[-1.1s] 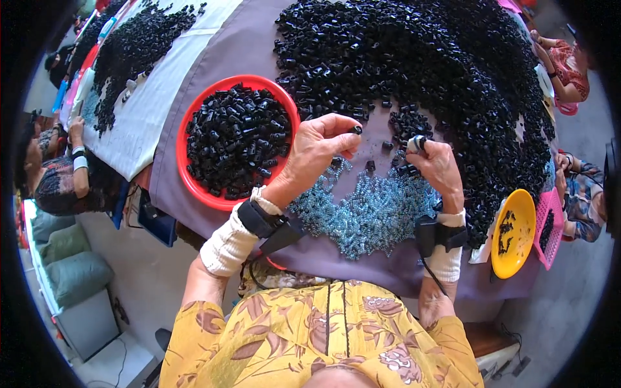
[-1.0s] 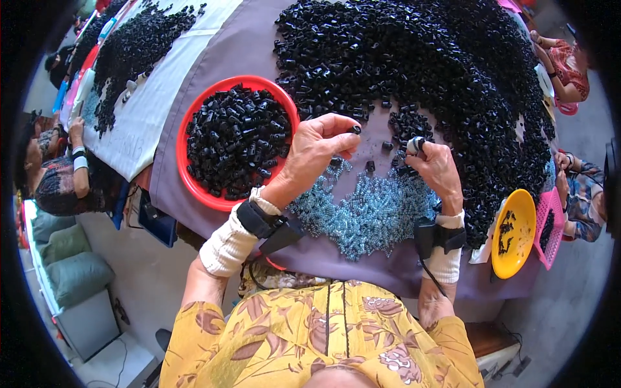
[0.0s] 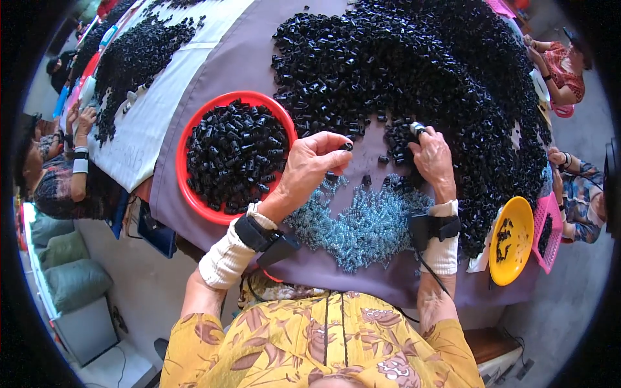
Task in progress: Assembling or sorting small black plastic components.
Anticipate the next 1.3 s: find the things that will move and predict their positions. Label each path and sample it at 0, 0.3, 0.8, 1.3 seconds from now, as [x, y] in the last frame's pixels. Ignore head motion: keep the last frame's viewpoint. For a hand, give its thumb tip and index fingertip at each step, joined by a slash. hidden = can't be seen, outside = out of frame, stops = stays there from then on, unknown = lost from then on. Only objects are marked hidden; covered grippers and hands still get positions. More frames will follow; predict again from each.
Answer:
handful of black plastic caps: [401, 142] [392, 162] [377, 173] [375, 166]
right hand: [411, 144]/[418, 141] [404, 134]/[401, 127] [376, 157]/[386, 154] [375, 142]/[384, 142]

